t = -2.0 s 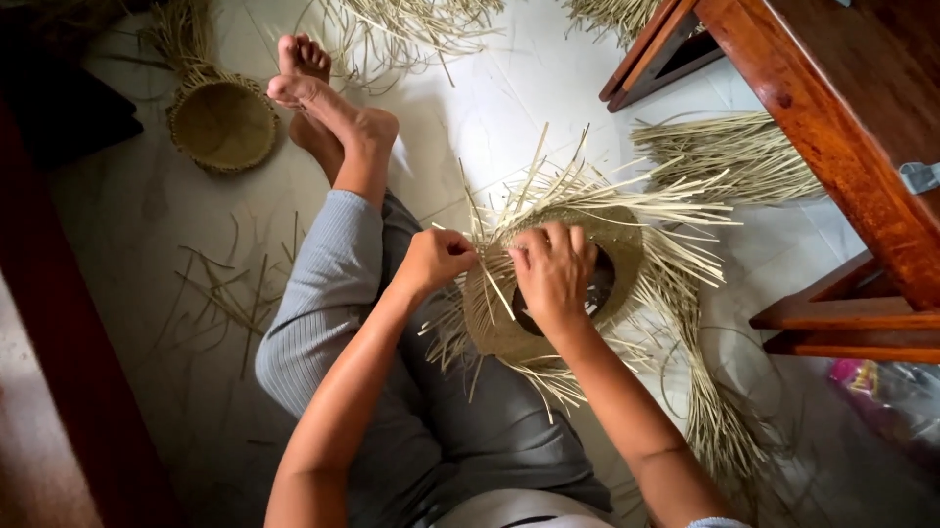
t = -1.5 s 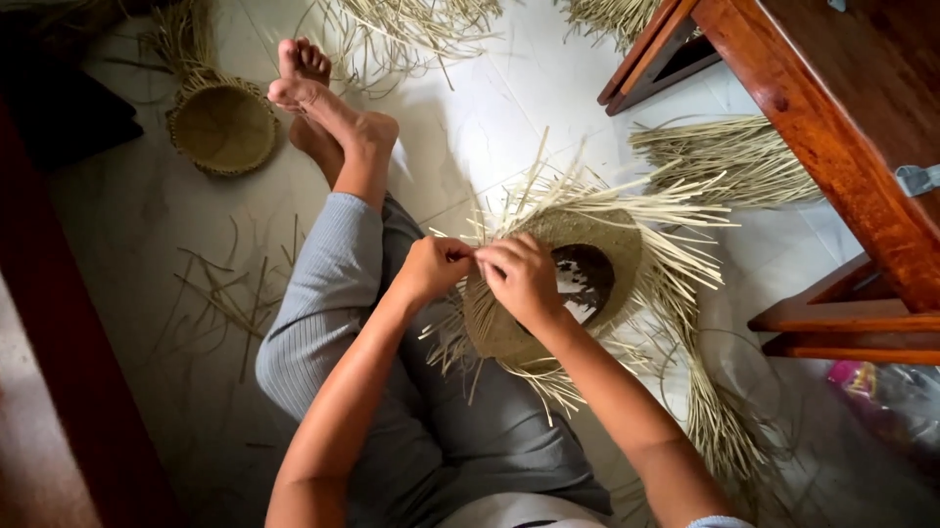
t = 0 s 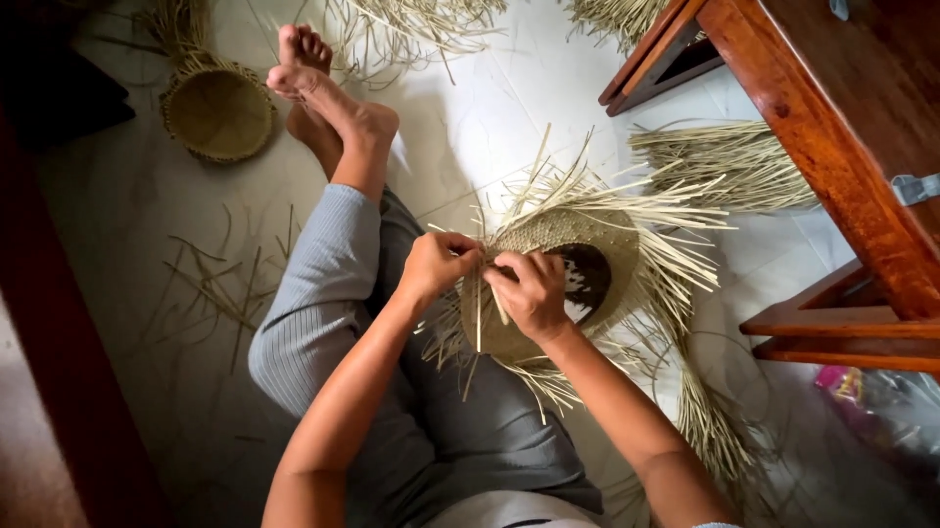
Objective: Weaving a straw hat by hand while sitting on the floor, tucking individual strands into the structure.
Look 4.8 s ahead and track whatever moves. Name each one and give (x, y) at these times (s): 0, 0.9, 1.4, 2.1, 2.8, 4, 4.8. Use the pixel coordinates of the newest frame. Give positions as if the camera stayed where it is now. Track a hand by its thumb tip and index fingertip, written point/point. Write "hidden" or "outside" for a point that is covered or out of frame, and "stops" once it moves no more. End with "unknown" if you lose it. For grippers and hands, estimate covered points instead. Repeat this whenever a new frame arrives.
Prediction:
right hand: (492, 269)/(487, 273) (501, 278)/(492, 281) (500, 255)/(491, 251) (488, 272)/(493, 266) (529, 252)/(538, 238) (497, 254)/(491, 256) (493, 278)/(496, 283)

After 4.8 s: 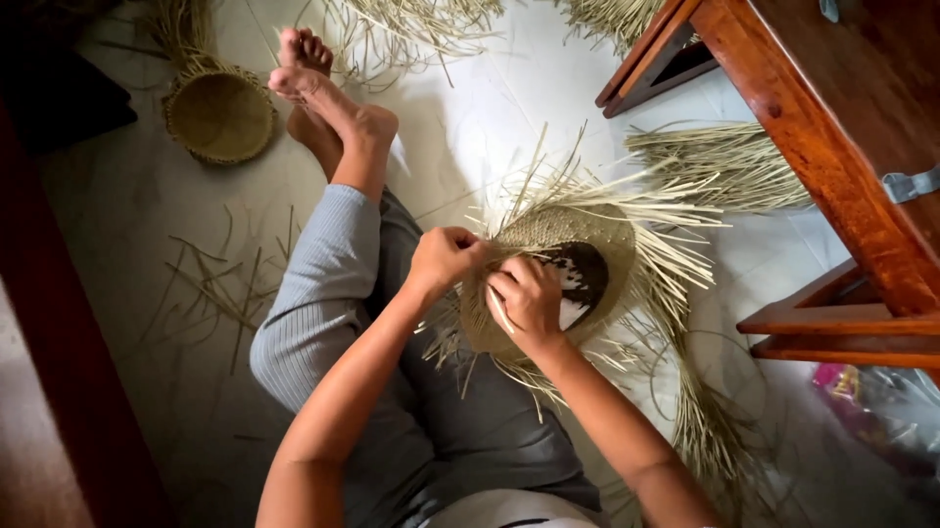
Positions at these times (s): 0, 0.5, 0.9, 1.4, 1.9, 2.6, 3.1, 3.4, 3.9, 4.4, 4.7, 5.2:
left hand: (483, 251)/(479, 257) (490, 260)/(489, 249) (488, 243)/(484, 237) (450, 233)/(448, 222) (465, 246)/(477, 228) (262, 90)/(292, 80) (251, 82)/(282, 90) (313, 75)/(321, 67) (417, 244)/(415, 235) (486, 296)/(482, 295) (467, 291)/(473, 291) (465, 290)/(467, 290)
right hand: (489, 279)/(493, 284) (502, 252)/(494, 240) (492, 262)/(487, 257) (525, 254)/(519, 247) (572, 312)/(599, 309) (598, 239)/(629, 221) (603, 274)/(611, 268) (601, 270)/(620, 277) (598, 279)/(595, 270) (489, 308)/(486, 301) (473, 312)/(483, 303) (494, 292)/(494, 290)

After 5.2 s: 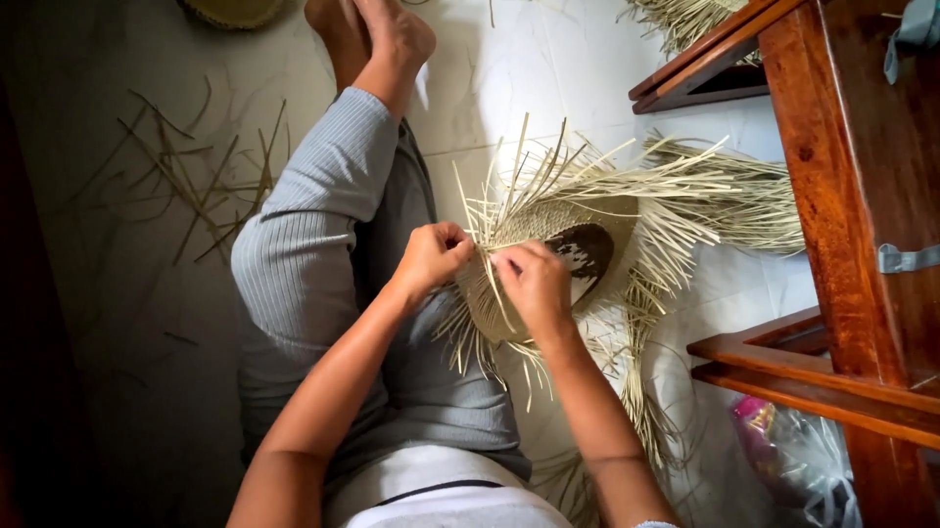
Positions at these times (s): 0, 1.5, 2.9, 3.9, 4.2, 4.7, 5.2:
partly woven straw hat with dark round form inside: (552, 264) (570, 265) stops
left hand: (466, 251)/(466, 250) (488, 260)/(490, 258) (497, 261)/(495, 261) (489, 270)/(487, 265) (479, 261)/(479, 258) (489, 257)/(485, 258) (492, 260)/(488, 259)
right hand: (497, 261)/(497, 259) (504, 267)/(494, 262) (514, 275)/(509, 282) (477, 295)/(469, 297) (491, 282)/(499, 282) (527, 247)/(533, 247) (500, 248)/(502, 241)

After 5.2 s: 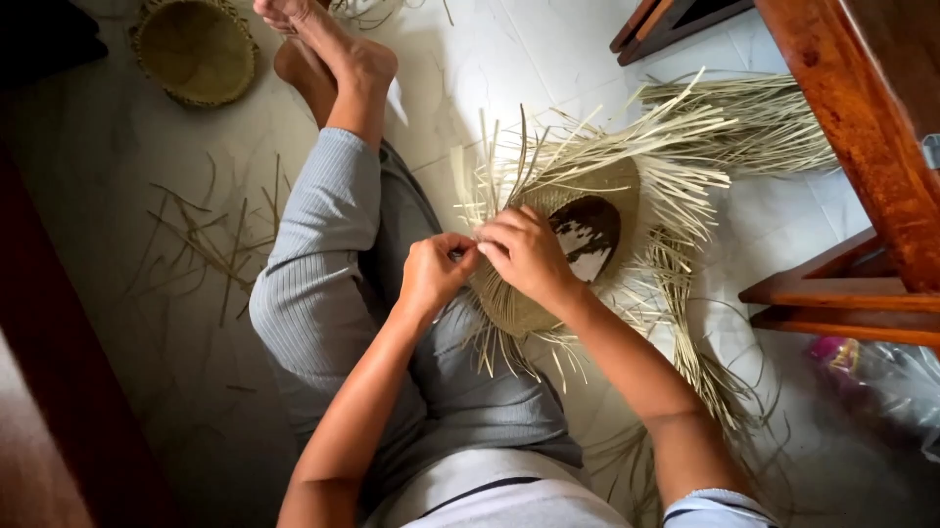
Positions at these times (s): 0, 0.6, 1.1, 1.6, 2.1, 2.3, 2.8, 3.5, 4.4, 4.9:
right hand: (481, 243)/(480, 236) (482, 239)/(488, 237) (483, 223)/(483, 226) (499, 260)/(499, 264) (488, 243)/(483, 235) (491, 241)/(486, 241) (457, 273)/(461, 286) (489, 261)/(492, 259) (486, 249)/(480, 252) (480, 235)/(493, 236)

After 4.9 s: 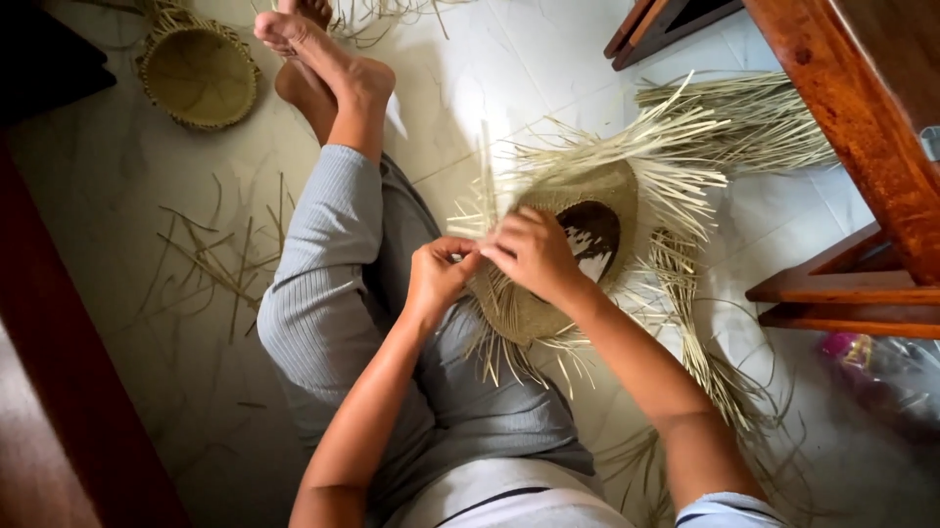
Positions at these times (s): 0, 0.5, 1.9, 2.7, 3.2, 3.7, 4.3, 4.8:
partly woven straw hat with dark round form inside: (558, 249) (560, 254) (563, 272) (563, 240) (556, 225) (559, 218) (555, 226) (553, 223)
left hand: (477, 257)/(479, 252) (478, 251)/(475, 249) (270, 45)/(304, 24) (482, 243)/(480, 240) (471, 231)/(469, 232) (472, 224)/(478, 220) stops
right hand: (484, 246)/(497, 247) (483, 218)/(492, 219) (501, 277)/(485, 261) (488, 256)/(492, 245) (496, 213)/(500, 208) (489, 218)/(486, 215) (486, 216)/(485, 212) (488, 188)/(482, 190)

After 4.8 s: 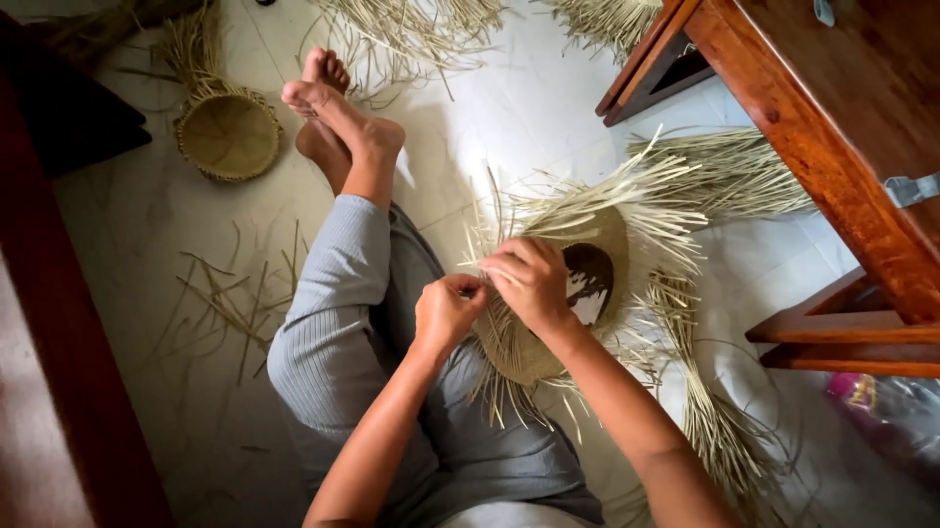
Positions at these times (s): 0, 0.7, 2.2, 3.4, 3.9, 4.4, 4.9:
right hand: (491, 259)/(486, 262) (508, 313)/(505, 304) (497, 314)/(519, 316) (502, 291)/(497, 282) (492, 296)/(492, 293) (501, 286)/(496, 282) (503, 290)/(503, 287)

